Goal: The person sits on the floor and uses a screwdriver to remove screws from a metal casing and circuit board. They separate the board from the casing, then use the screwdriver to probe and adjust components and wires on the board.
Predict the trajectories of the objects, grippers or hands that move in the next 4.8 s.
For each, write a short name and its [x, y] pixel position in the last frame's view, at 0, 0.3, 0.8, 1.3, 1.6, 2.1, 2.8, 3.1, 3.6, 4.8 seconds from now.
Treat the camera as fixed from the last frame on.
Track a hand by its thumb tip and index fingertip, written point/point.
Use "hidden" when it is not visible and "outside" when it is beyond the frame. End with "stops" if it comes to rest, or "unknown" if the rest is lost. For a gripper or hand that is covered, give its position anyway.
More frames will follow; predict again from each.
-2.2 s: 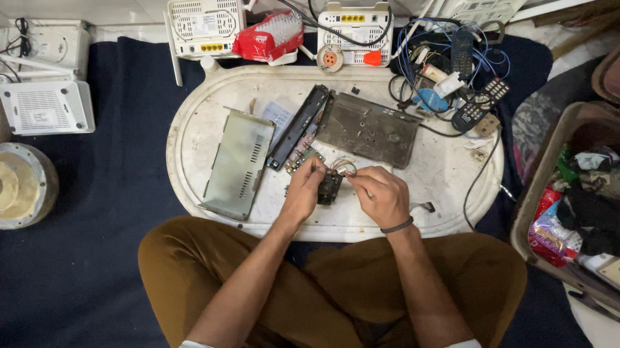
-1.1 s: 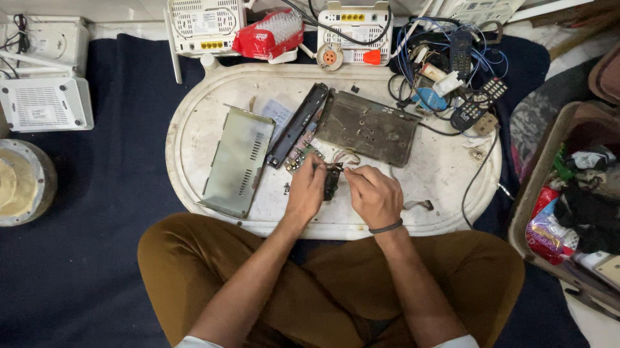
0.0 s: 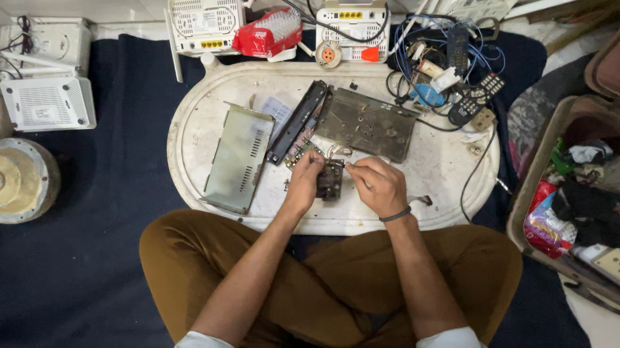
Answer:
dark circuit board with wires: [329, 180] [327, 181] [332, 179] [332, 178] [331, 177] [334, 175] [332, 173] [346, 162] [358, 161] [359, 165]
green-handled screwdriver: [360, 177] [358, 176] [356, 172] hidden hidden hidden hidden [372, 170] hidden hidden
left hand: [320, 161]/[322, 167] [317, 159]/[322, 165] [323, 157]/[323, 166] [320, 154]/[323, 165] [316, 154]/[323, 163] [319, 155]/[320, 163] [316, 151]/[324, 159] [333, 156]/[340, 153] [347, 170]/[349, 158] [345, 166]/[347, 159]
right hand: [349, 170]/[351, 170] [350, 173]/[348, 169] [351, 171]/[348, 164] [348, 170]/[345, 162] [348, 170]/[344, 161] [353, 169]/[345, 159] [352, 166]/[347, 157] [357, 160]/[363, 145] [361, 160]/[360, 148] [356, 166]/[363, 159]

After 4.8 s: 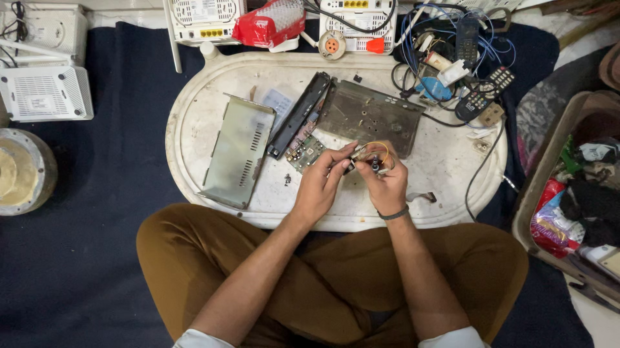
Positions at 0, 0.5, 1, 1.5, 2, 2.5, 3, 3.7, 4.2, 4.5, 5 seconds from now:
dark circuit board with wires: [360, 161] [356, 165] [356, 166] [356, 165] [356, 172] [355, 165] [327, 168] [332, 168] [331, 171] [328, 178] [324, 180]
green-handled screwdriver: hidden [369, 183] [368, 185] [367, 183] [369, 188] [367, 183] [371, 166] [357, 161] [359, 163] [359, 173] [360, 175]
left hand: [346, 162]/[348, 156] [347, 162]/[353, 156] [344, 161]/[352, 158] [347, 162]/[354, 156] [350, 166]/[356, 160] [342, 160]/[349, 153] [315, 147]/[327, 151] [321, 148]/[331, 153] [321, 150]/[331, 153] [318, 154]/[325, 160] [315, 155]/[324, 164]
right hand: [358, 163]/[365, 155] [364, 160]/[366, 154] [365, 160]/[368, 155] [365, 160]/[368, 155] [371, 156]/[369, 151] [373, 159]/[372, 151] [359, 161]/[359, 154] [357, 164]/[354, 158] [356, 164]/[354, 160] [355, 170]/[353, 166] [352, 173]/[350, 169]

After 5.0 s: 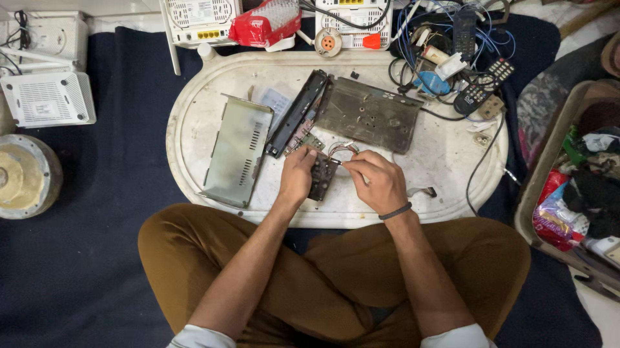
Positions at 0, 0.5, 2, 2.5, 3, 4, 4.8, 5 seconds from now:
dark circuit board with wires: [323, 177] [322, 175] [325, 172] [327, 168] [344, 177] [352, 165] [335, 151] [335, 151]
green-handled screwdriver: [357, 171] [359, 169] [359, 168] [371, 160] [373, 167] [375, 179] [373, 158] [363, 161]
left hand: [313, 152]/[322, 160] [312, 150]/[321, 158] [313, 147]/[320, 155] [314, 147]/[323, 151] [329, 162]/[345, 161] [340, 169]/[346, 149] [330, 151]/[336, 151] [331, 155]/[337, 153]
right hand: [349, 169]/[347, 165] [349, 167]/[348, 161] [348, 163]/[348, 159] [359, 153]/[360, 146] [373, 143]/[373, 138] [369, 149]/[382, 128] [364, 149]/[368, 133] [353, 156]/[354, 149]

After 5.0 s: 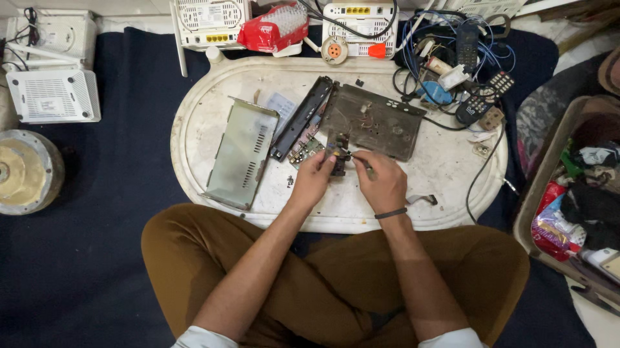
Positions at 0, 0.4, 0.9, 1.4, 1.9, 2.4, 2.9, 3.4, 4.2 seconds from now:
left hand: [334, 159]/[340, 157] [341, 164]/[345, 152] [340, 164]/[343, 151] [341, 164]/[342, 145] [341, 165]/[342, 152] [341, 162]/[342, 154] [336, 159]/[341, 158] [333, 166]/[342, 150] [331, 153]/[339, 158]
right hand: [356, 161]/[358, 153] [359, 160]/[358, 152] [358, 162]/[356, 156] [359, 161]/[357, 155] [359, 161]/[355, 155] [355, 162]/[352, 155] [363, 152]/[367, 141] [355, 159]/[361, 150] [357, 164]/[362, 149]

